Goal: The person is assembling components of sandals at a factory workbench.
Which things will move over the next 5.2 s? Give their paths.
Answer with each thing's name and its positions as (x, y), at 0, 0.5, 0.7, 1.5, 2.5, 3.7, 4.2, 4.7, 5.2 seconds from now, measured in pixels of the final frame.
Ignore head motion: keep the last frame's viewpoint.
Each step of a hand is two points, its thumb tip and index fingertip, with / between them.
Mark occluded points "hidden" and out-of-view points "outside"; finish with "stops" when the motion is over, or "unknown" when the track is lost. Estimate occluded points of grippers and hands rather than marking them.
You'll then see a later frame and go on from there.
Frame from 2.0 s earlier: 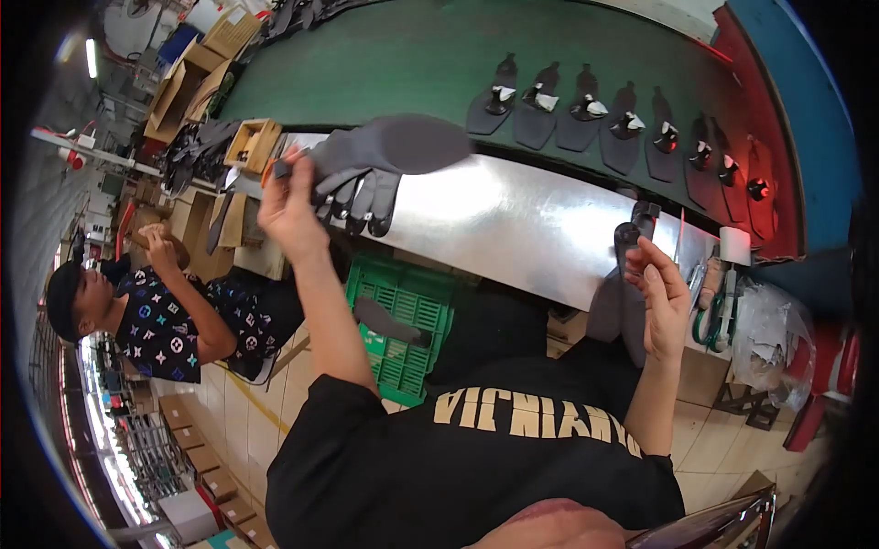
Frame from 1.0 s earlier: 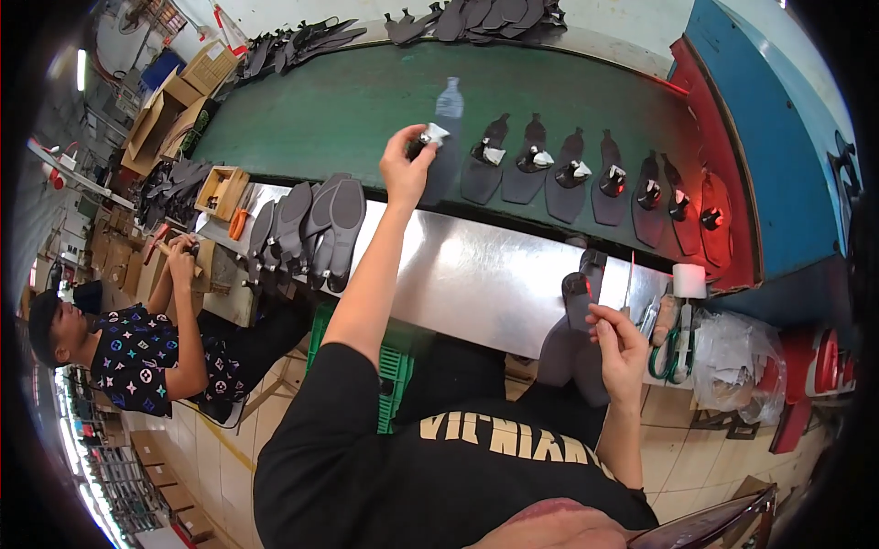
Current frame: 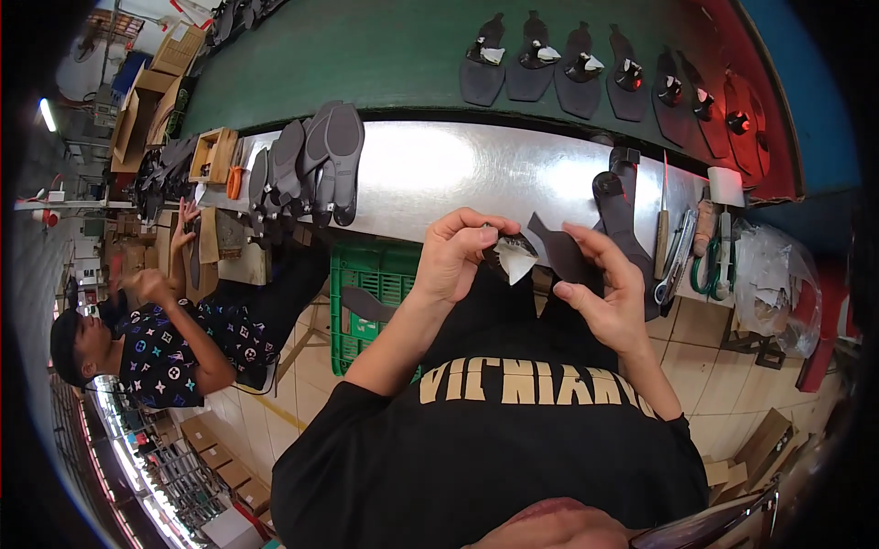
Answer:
black heeled sandal sole: (529, 257) (540, 255) (541, 259) (549, 262) (554, 269) (541, 267) (535, 282) (537, 280) (528, 211)
wooden-handled metal awl: (663, 217) (663, 217) (663, 217) (663, 217) (663, 217) (663, 217) (663, 217) (663, 217) (664, 198)
left hand: (491, 235)/(498, 222) (502, 249)/(509, 218) (505, 252)/(511, 223) (505, 263)/(514, 233) (507, 266)/(529, 242) (508, 242)/(525, 224) (516, 255)/(526, 267) (526, 277)/(533, 269) (457, 228)/(474, 219)
right hand: (560, 284)/(572, 231) (558, 287)/(561, 244) (557, 288)/(558, 245) (558, 289)/(556, 248) (550, 289)/(549, 260) (544, 282)/(550, 263) (544, 281)/(557, 279) (549, 285)/(555, 284) (666, 213)/(676, 192)

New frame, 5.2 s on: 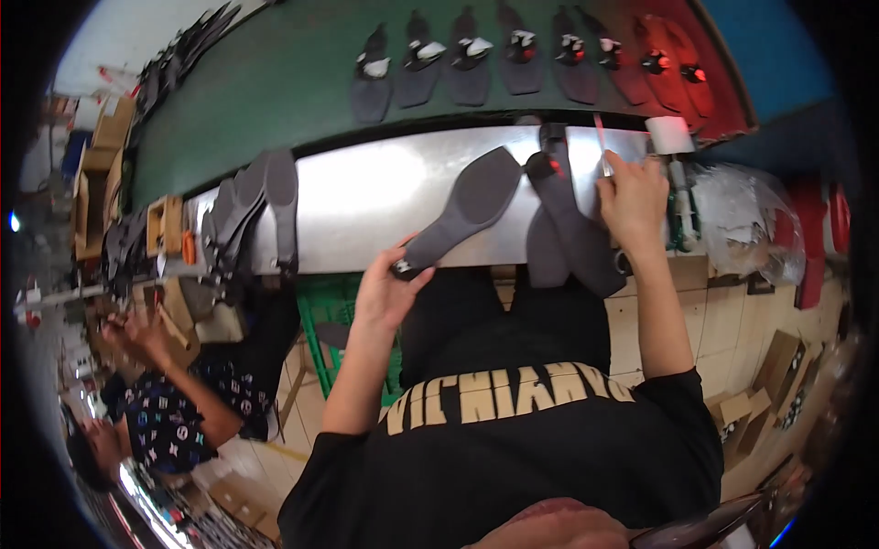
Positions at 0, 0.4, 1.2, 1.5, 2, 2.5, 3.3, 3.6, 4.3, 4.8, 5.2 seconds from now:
black heeled sandal sole: (460, 215) (452, 176) (480, 179) (500, 181) (527, 207) (511, 235) (394, 204) (386, 203) (390, 187) (386, 192) (295, 158)
wooden-handled metal awl: (606, 165) (609, 189) (522, 253) (489, 276) (483, 291) (483, 273) (472, 271) (475, 266) (462, 292) (458, 270) (521, 224)
left hand: (399, 247)/(415, 233) (399, 237)/(411, 231) (431, 230)/(444, 211) (445, 230)/(457, 226) (393, 227)/(452, 239) (341, 258)/(441, 254) (379, 223)/(427, 231) (386, 223)/(426, 235) (365, 213)/(423, 229) (366, 217)/(419, 225) (274, 188)/(289, 185)
right hand: (611, 179)/(617, 155) (612, 194)/(615, 177) (548, 256)/(535, 214) (494, 284)/(487, 234) (491, 293)/(475, 259) (498, 278)/(482, 266) (481, 275)/(479, 270) (482, 271)/(483, 269) (470, 299)/(470, 296) (467, 275)/(467, 273) (528, 231)/(523, 236)

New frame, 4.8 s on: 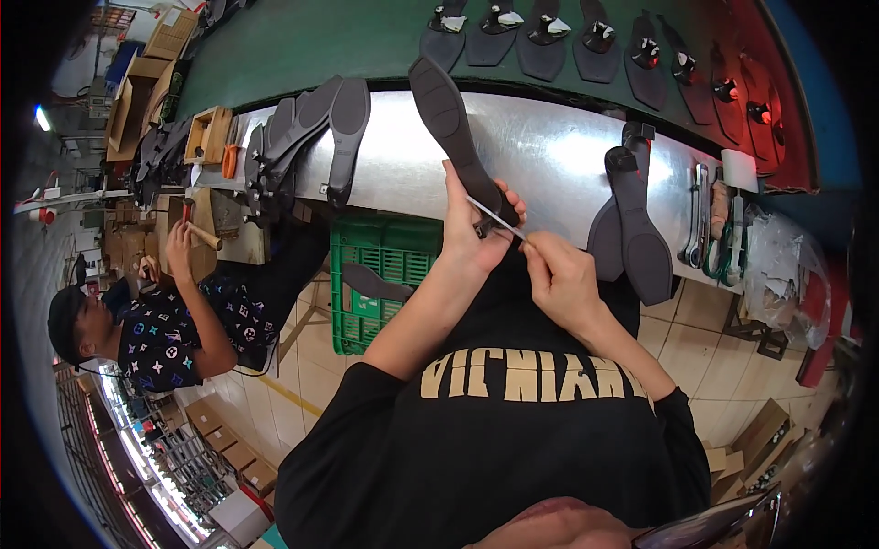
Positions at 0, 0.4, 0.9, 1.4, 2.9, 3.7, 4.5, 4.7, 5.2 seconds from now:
black heeled sandal sole: (460, 145) (372, 90) (359, 115) (348, 138) stops
black heeled sandal sole: (444, 32) (444, 32) (444, 32) (444, 28) (564, 234) (567, 251) (549, 240) stops
wooden-handled metal awl: (525, 240) (601, 210) (675, 181) (673, 190) (676, 198) stops
left hand: (438, 165)/(493, 186) (345, 113)/(361, 114) (407, 30)/(386, 19) (446, 37)/(433, 27) (525, 226)/(534, 187) (516, 249)/(539, 218) (524, 244)/(545, 207) (524, 244)/(543, 208) (526, 237)/(545, 204)
right hand: (530, 248)/(531, 246) (604, 220)/(596, 223) (675, 198)/(678, 172) (683, 195)/(692, 160) (577, 264)/(584, 216) (572, 268)/(572, 226) (564, 260)/(561, 249) (560, 272)/(559, 251) (552, 267)/(560, 251)

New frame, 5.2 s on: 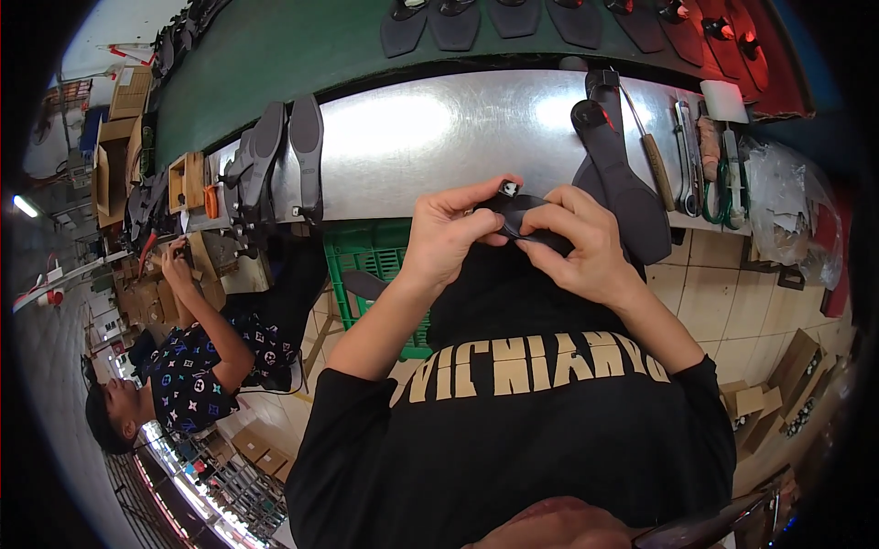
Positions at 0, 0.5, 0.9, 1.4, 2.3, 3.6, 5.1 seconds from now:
black heeled sandal sole: (522, 220) (526, 226) (521, 238) (519, 249) (489, 121) (522, 185) (273, 121)
wooden-handled metal awl: (648, 143) (648, 143) (648, 143) (648, 143) hidden (499, 225) (625, 143)
left hand: (499, 215)/(513, 176) (500, 208)/(522, 194) (509, 219)/(522, 217) (509, 236)/(516, 237) (429, 164)/(451, 160) (352, 220)/(461, 199) (252, 179)/(259, 166)
right hand: (532, 243)/(536, 225) (548, 233)/(560, 221) (536, 234)/(547, 226) (538, 245)/(541, 240) (604, 189)/(589, 151) (516, 233)/(503, 221) (631, 159)/(626, 160)

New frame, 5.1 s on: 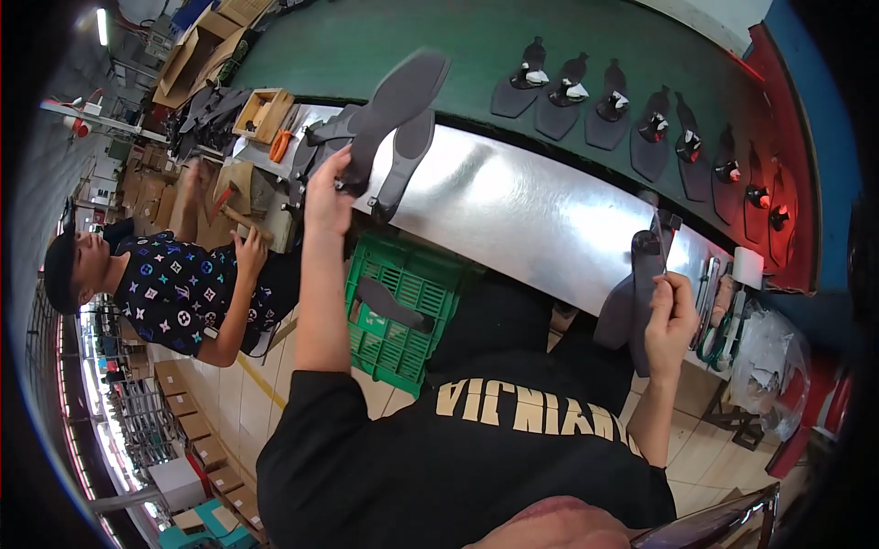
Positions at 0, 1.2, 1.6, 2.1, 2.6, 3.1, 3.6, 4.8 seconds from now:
black heeled sandal sole: (387, 117) (379, 150) stops
black heeled sandal sole: (521, 81) (576, 285) (573, 291) (565, 300) (562, 303) (558, 313) (558, 316) (540, 310)
wooden-handled metal awl: (663, 272) (682, 286) stops
left hand: (344, 155)/(353, 148) (567, 261)/(581, 242) (544, 284)/(556, 255) (540, 285)/(553, 255) (533, 290)/(551, 262) (533, 302)/(553, 280) (534, 305)/(558, 286) (536, 273)/(556, 268)
right hand: (663, 285)/(658, 285) (637, 284)/(632, 242) (589, 331)/(612, 299) (580, 331)/(592, 294) (579, 333)/(589, 296) (577, 334)/(584, 297) (570, 334)/(579, 296) (561, 328)/(571, 311)

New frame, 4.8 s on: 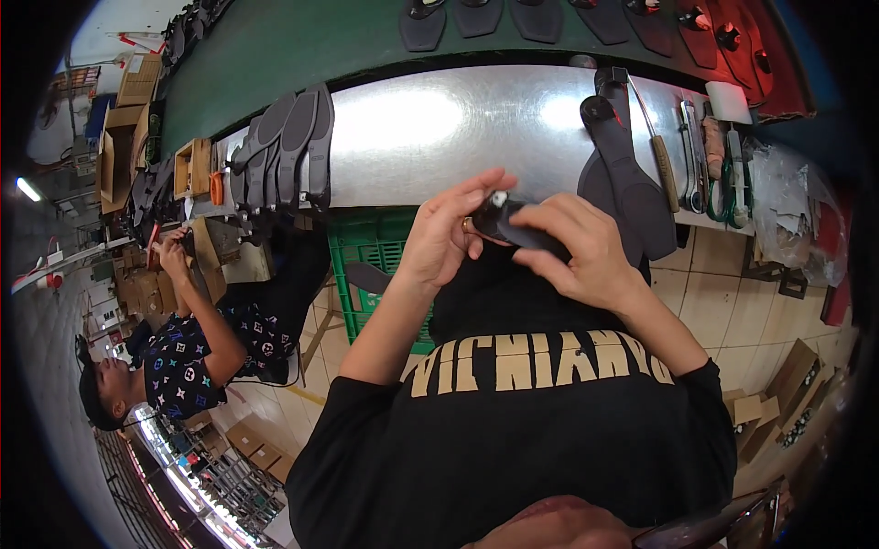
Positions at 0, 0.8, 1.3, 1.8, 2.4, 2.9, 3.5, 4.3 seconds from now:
black heeled sandal sole: (516, 226) (521, 242) (536, 265) (447, 124) (515, 124) (516, 134) (527, 164) (422, 145)
wooden-handled metal awl: (658, 145) (658, 145) (658, 145) (671, 158) (513, 222) (527, 198) (527, 226) (519, 208)
left hand: (477, 193)/(501, 178) (504, 225)/(514, 225) (497, 230)/(507, 229) (411, 164)/(421, 153) (463, 168)/(483, 169) (455, 165)/(478, 175) (375, 190)/(470, 191) (417, 160)/(464, 180)
right hand: (529, 242)/(530, 219) (531, 238)/(541, 230) (538, 250)/(537, 247) (671, 146)/(671, 122) (518, 230)/(509, 177) (528, 207)/(509, 184) (526, 226)/(503, 203) (528, 218)/(526, 214)

